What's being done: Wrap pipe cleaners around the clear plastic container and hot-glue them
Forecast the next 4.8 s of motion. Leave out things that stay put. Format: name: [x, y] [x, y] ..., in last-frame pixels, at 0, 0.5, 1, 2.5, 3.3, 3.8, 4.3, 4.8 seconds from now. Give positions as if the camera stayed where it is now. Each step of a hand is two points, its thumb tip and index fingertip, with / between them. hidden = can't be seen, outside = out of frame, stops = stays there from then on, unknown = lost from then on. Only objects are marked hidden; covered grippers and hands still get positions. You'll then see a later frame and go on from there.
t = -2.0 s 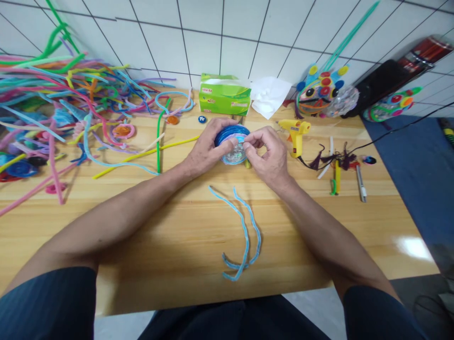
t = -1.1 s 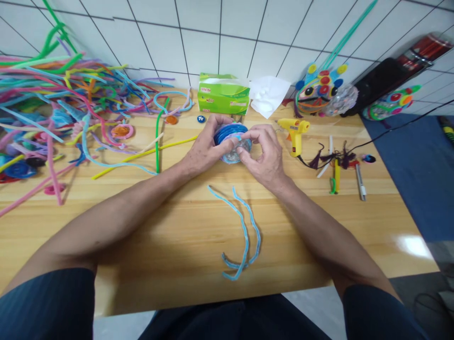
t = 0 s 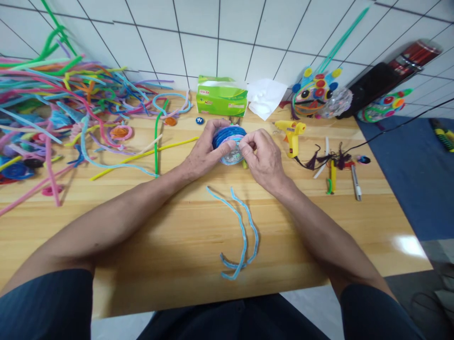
left hand: [235, 146]/[229, 127] [235, 146]/[228, 127] [234, 147]/[227, 126] [233, 144]/[232, 124] [234, 144]/[233, 128] [233, 144]/[234, 127] [233, 144]/[239, 126] [234, 143]/[239, 128]
right hand: [240, 143]/[242, 149] [239, 145]/[241, 150] [238, 143]/[241, 150] [234, 139]/[243, 129] [232, 144]/[238, 128] [235, 142]/[232, 143] [235, 140]/[233, 142] [235, 142]/[235, 146]

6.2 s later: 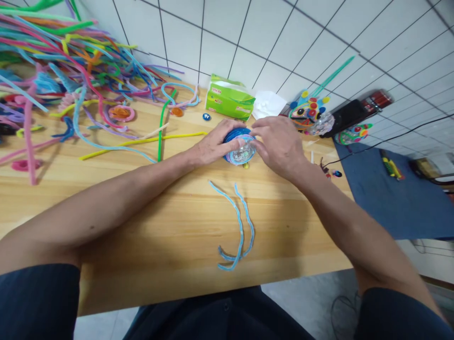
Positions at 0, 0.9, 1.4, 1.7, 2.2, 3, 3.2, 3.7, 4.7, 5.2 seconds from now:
left hand: [246, 143]/[246, 129] [240, 142]/[241, 124] stops
right hand: [251, 139]/[247, 136] [281, 141]/[284, 140] [286, 150]/[281, 156] [277, 147]/[270, 151] [276, 147]/[270, 153] [275, 146]/[270, 153] [281, 143]/[274, 152] [274, 147]/[269, 153] stops

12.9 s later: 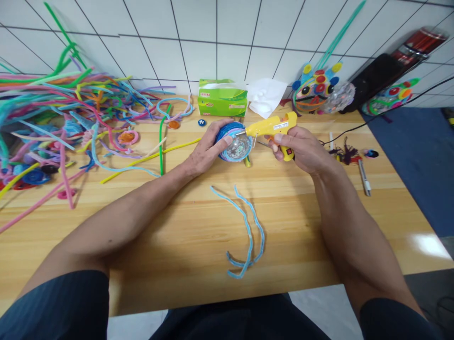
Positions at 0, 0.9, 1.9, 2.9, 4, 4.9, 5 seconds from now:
yellow hot glue gun: [276, 127] [275, 127] [278, 115] [277, 120] stops
small metal scissors: [263, 144] [263, 144] [263, 144] [271, 137] [239, 138] stops
right hand: [267, 134]/[274, 146] [270, 133]/[271, 145] [274, 125]/[278, 120] [278, 141]/[275, 144] [244, 155]/[234, 144] stops

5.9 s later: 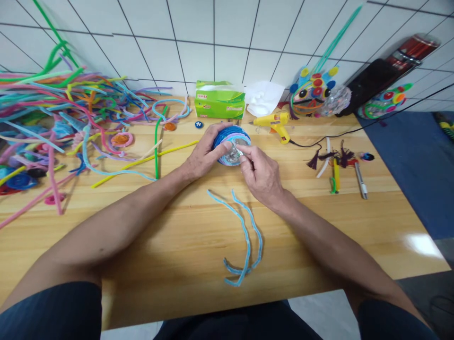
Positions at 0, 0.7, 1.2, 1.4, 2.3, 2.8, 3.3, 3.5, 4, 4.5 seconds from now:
left hand: [231, 145]/[233, 126] [231, 145]/[233, 125] [230, 150]/[232, 125] [229, 148]/[233, 124] [234, 162]/[236, 123] [238, 169]/[237, 122] [238, 165]/[239, 124] [237, 165]/[238, 124] [238, 165]/[238, 124] [236, 165]/[234, 138]
right hand: [241, 158]/[231, 149] [242, 157]/[232, 150] [242, 158]/[231, 150] [243, 157]/[232, 149] [243, 153]/[237, 145] stops

